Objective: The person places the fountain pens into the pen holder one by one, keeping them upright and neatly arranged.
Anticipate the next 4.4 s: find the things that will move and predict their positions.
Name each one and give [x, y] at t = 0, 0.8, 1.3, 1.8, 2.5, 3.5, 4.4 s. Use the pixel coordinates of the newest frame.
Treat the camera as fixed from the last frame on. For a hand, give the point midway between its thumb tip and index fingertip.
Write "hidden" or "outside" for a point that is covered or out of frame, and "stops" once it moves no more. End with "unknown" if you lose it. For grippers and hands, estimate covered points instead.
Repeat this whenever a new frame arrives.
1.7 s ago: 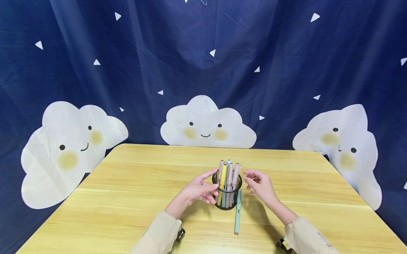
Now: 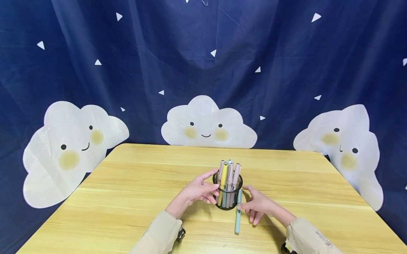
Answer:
light teal fountain pen: [238, 212] [239, 212] [243, 212] [246, 200] [249, 176] [243, 172] [235, 183]
right hand: [239, 197] [237, 199] [239, 200] [244, 187] [254, 162] [246, 163] [237, 173]

